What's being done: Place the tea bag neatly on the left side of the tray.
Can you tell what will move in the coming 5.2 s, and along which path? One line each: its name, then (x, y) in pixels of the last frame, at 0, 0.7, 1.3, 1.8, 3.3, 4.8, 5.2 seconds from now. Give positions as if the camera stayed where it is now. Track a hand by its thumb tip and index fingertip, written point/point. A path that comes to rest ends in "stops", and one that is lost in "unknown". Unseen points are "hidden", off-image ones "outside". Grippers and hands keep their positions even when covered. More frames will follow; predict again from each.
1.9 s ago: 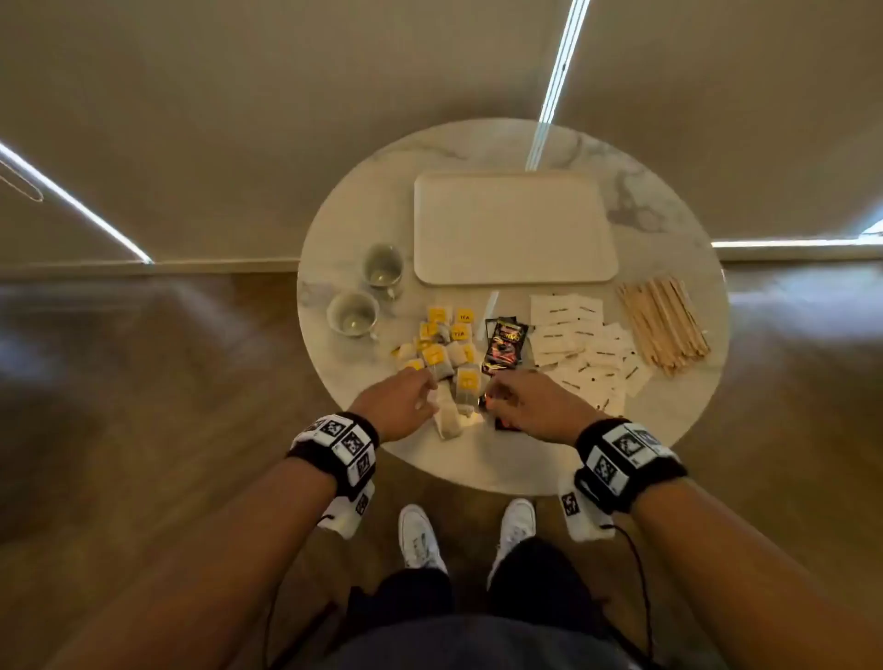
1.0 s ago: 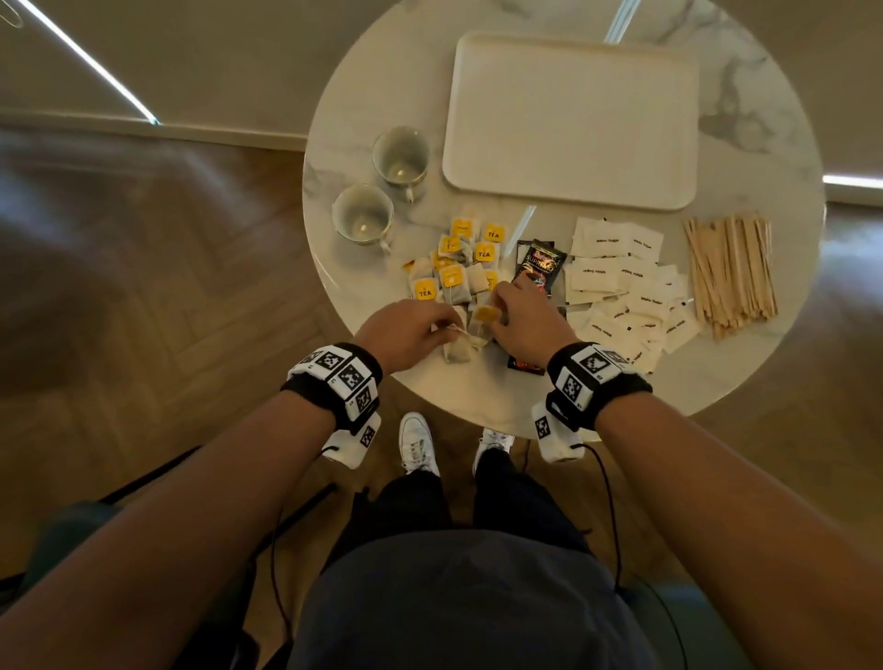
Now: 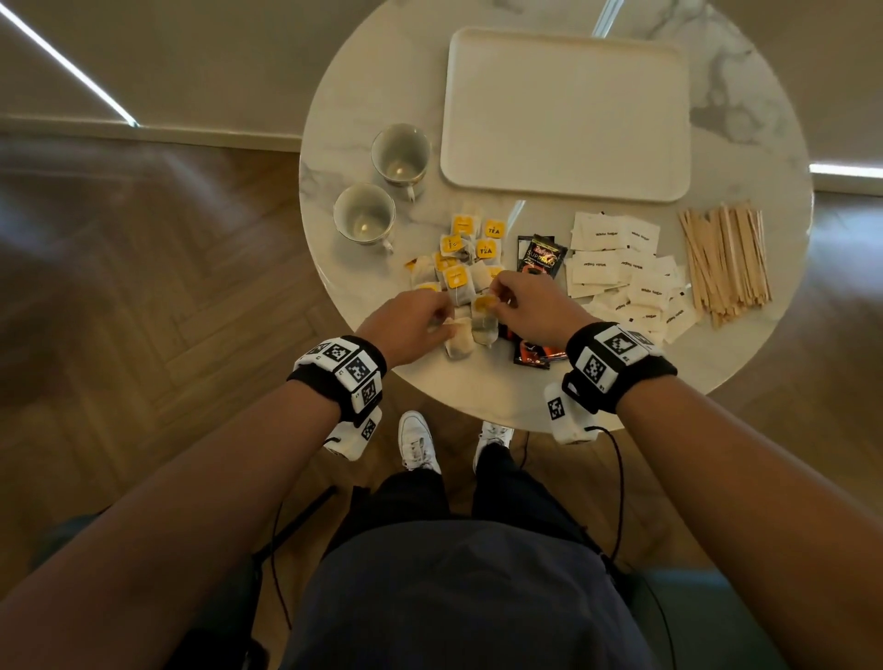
white tea bag: (459, 336) (429, 329) (428, 319) (449, 312) (473, 64) hidden (468, 59)
tea bag with yellow tag: (484, 319) (482, 325) (463, 297) (481, 296) (496, 67) (490, 63) (490, 63)
left hand: (455, 328)/(447, 320) (421, 314)/(422, 305) (424, 308)/(426, 297) (440, 298)/(443, 290) (472, 41)/(471, 42) (485, 68)/(482, 50) (488, 176)/(485, 162)
right hand: (492, 300)/(494, 301) (463, 277)/(458, 263) (463, 283)/(461, 278) (477, 273)/(480, 272) (511, 45)/(507, 53) (503, 70)/(504, 66) (496, 181)/(496, 180)

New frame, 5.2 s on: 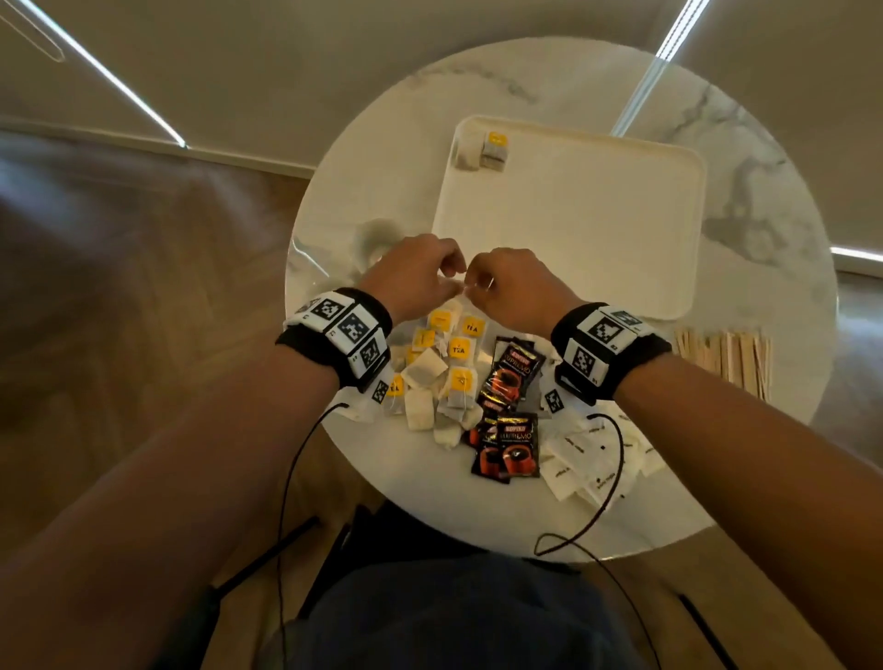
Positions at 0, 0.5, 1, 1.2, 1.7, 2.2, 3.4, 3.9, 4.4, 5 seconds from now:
tea bag with yellow tag: (472, 329) (472, 326) (457, 351) (457, 353) (464, 344) (472, 336) (487, 340) (498, 332) (519, 322) (528, 318)
tea bag with yellow tag: (462, 351) (462, 351) (452, 358) (448, 361) (438, 369) (460, 359) (479, 348) (495, 336) (517, 325) (526, 321)
tea bag with yellow tag: (425, 367) hidden hidden hidden hidden hidden (456, 389) (461, 377) (486, 331) (502, 343)
left hand: (461, 286)/(460, 270) (427, 378)/(443, 363) (402, 416)/(429, 390) (406, 409)/(427, 383) (430, 366)/(437, 356) (447, 351)/(448, 345) (460, 391)/(464, 378) (462, 369)/(462, 358) (483, 324)/(487, 317) (493, 328)/(509, 321)
right hand: (469, 291)/(471, 287) (467, 358)/(471, 333) (461, 352)/(471, 349) (459, 351)/(469, 348) (469, 345)/(477, 341) (469, 362)/(476, 338) (487, 344)/(498, 332) (508, 329)/(513, 320) (531, 316)/(535, 309) (543, 312)/(544, 305)

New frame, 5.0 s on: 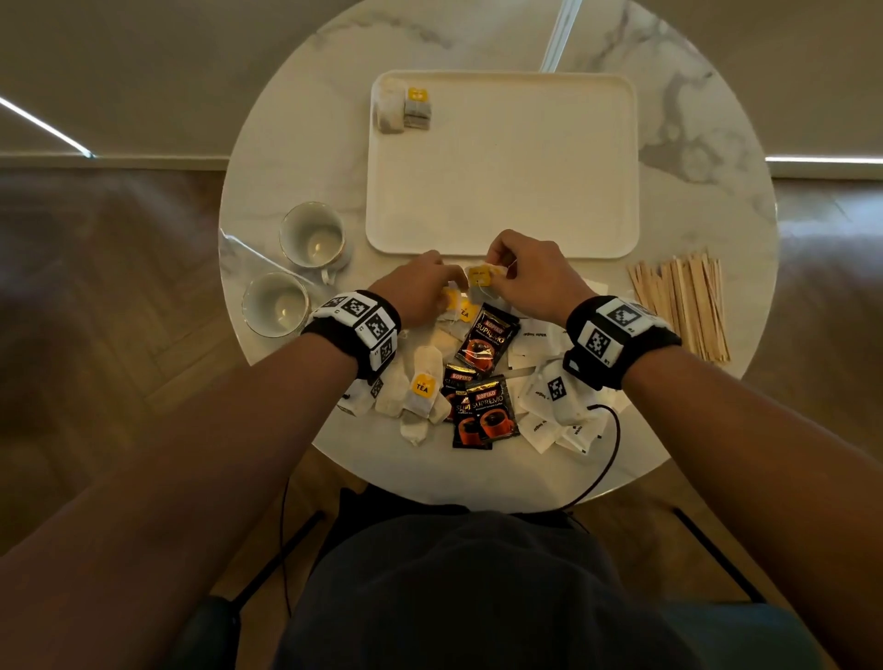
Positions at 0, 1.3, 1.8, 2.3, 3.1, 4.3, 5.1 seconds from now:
tea bag with yellow tag: (480, 280) (490, 276) (491, 280) (491, 265) (446, 188) (412, 111) (411, 105)
tea bag with yellow tag: (479, 283) (491, 283) (493, 287) (489, 270) (446, 193) (409, 122) (408, 127)
tea bag with yellow tag: (459, 309) hidden hidden (458, 301) (407, 165) (380, 117) (387, 128)
left hand: (447, 296)/(462, 287) (469, 322)/(472, 311) (473, 327)/(475, 324) (461, 294)/(459, 280) (396, 151)/(397, 138) (389, 118)/(385, 90) (385, 149)/(386, 125)
right hand: (493, 272)/(492, 264) (498, 269)/(499, 260) (500, 273)/(500, 261) (499, 255)/(499, 242) (463, 184)/(453, 188) (408, 135)/(425, 115) (410, 137)/(425, 121)

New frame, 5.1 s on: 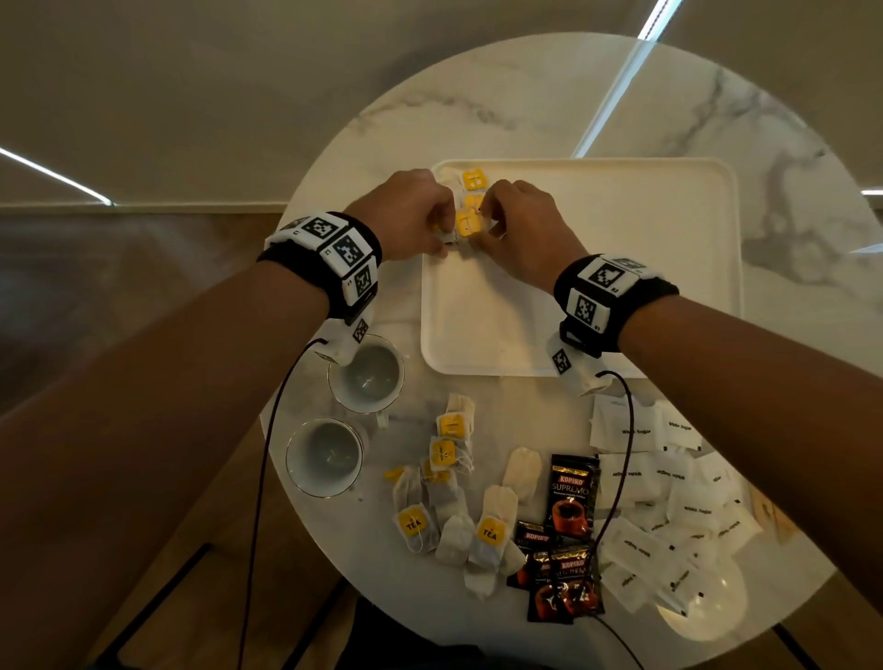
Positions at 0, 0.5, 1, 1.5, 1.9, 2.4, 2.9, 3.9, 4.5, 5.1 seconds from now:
tea bag with yellow tag: (469, 229) (474, 247) stops
tea bag with yellow tag: (447, 235) (442, 223) (436, 212) stops
tea bag with yellow tag: (488, 541) (488, 541) (488, 541) (489, 541) (494, 538) (490, 509) (501, 500) (518, 525) (496, 532) (505, 525)
white tea bag: (454, 539) (454, 539) (454, 539) (454, 539) (454, 539) (454, 539) (454, 539) (457, 536) (475, 535) (479, 522)
white tea bag: (521, 472) (521, 472) (521, 472) (522, 481) (522, 476) (512, 498) stops
left hand: (443, 256)/(444, 229) (464, 266)/(463, 240) (486, 465)/(492, 448) (493, 537)/(494, 497) (496, 525)/(489, 517) (487, 496)/(488, 481) (488, 483)/(487, 456) (458, 552)/(458, 506) (482, 533)/(468, 493) (483, 506)/(475, 487)
right hand: (472, 241)/(488, 221) (492, 270)/(499, 249) (511, 446)/(509, 436) (532, 466)/(522, 459) (529, 479)/(527, 459) (524, 473)/(524, 464) (515, 502)/(515, 471) (530, 513)/(529, 508) (492, 526)/(504, 497) (504, 515)/(508, 482)

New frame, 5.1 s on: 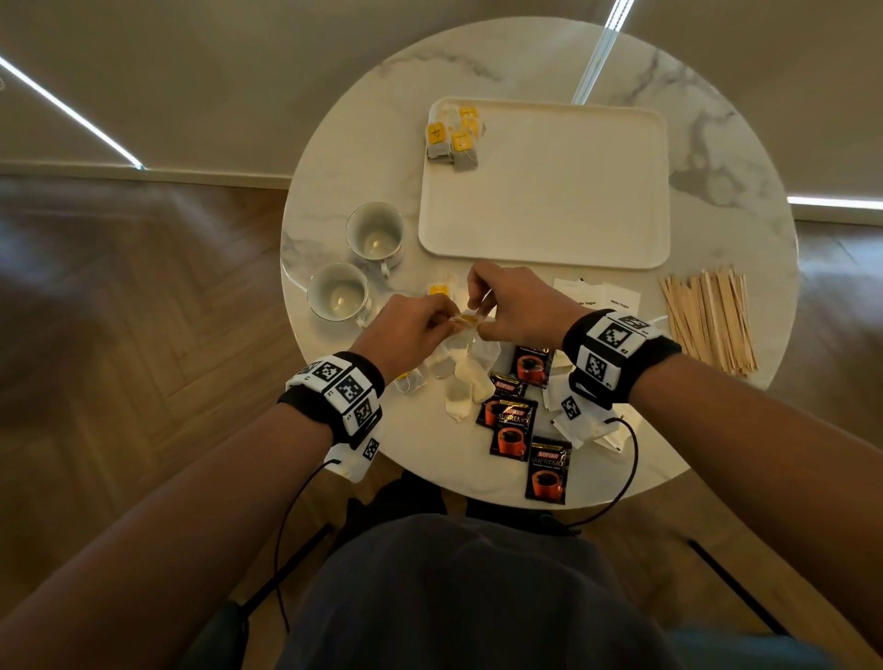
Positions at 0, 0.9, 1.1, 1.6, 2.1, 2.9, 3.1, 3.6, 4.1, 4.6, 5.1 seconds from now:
tea bag with yellow tag: (476, 338) (481, 164) (457, 168) (437, 157) stops
white tea bag: (457, 338) (481, 169) (457, 172) (436, 161) (433, 167) stops
white tea bag: (484, 349) (484, 349) (484, 349) (484, 349) (484, 349) (484, 349) (484, 349) (484, 353) (494, 342) (505, 331) (504, 326)
white tea bag: (473, 378) (473, 378) (473, 378) (473, 378) (473, 378) (473, 378) (473, 378) (476, 380) (473, 369) (484, 345) (489, 339)
left hand: (460, 322)/(455, 315) (466, 262)/(472, 248) (456, 259)/(472, 251) (456, 255)/(474, 248) (457, 252)/(473, 246) (455, 261)/(470, 247) (449, 273)/(462, 263) (467, 376)/(466, 360) (474, 348)/(471, 343) (482, 346)/(484, 319) (484, 325)/(486, 321)
right hand: (476, 331)/(480, 302) (486, 152)/(499, 153) (465, 154)/(474, 159) (452, 145)/(453, 139) (443, 171)/(446, 154) (449, 174)/(443, 159) (459, 201)/(456, 191) (493, 338)/(489, 343) (488, 357)/(486, 353) (514, 328)/(516, 327) (511, 318)/(511, 317)

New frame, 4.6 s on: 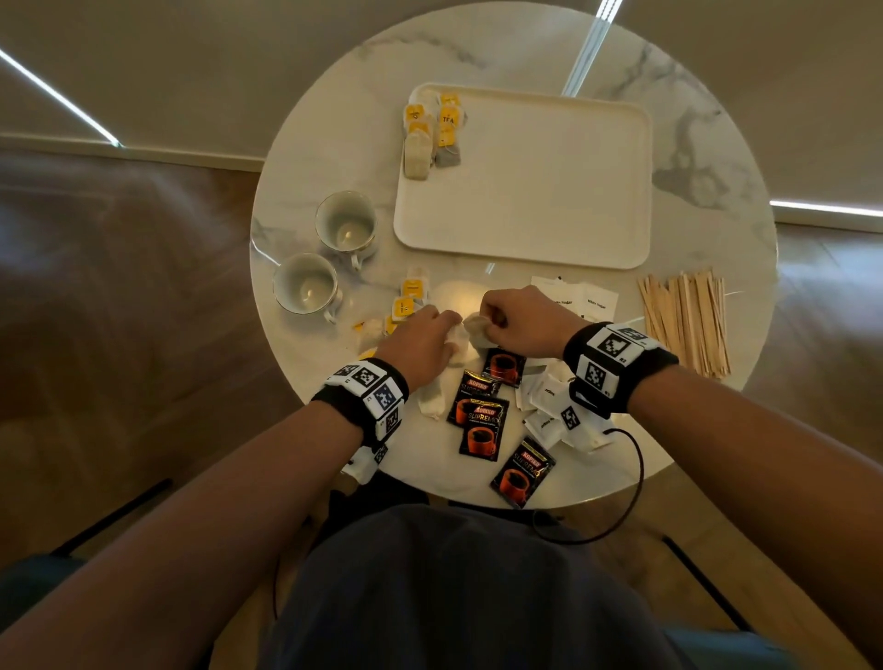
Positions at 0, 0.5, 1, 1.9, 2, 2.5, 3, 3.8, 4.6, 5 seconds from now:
white tea bag: (477, 329) (476, 324) (465, 329) (449, 173) (446, 166) (441, 149) (441, 149) (443, 157) stops
white tea bag: (457, 343) (460, 337) (457, 322) (449, 174) (446, 167) (441, 149) (441, 151) (443, 160) stops
tea bag with yellow tag: (413, 289) (413, 289) hidden hidden hidden hidden hidden (412, 290) (416, 296) (437, 304)
left hand: (455, 343)/(458, 316) (456, 322)/(458, 318) (454, 303)/(449, 301) (436, 253)/(444, 243) (435, 250)/(445, 243) (435, 247)/(446, 242) (434, 244)/(445, 241) (409, 361)/(403, 334) (412, 335)/(411, 325) (411, 322)/(417, 311)
right hand: (486, 327)/(488, 325) (484, 316)/(484, 315) (456, 323)/(465, 316) (459, 162)/(470, 172) (455, 155)/(468, 166) (459, 143)/(458, 137) (451, 158)/(451, 149) (434, 304)/(432, 308) (430, 309)/(430, 302) (450, 292)/(441, 299)

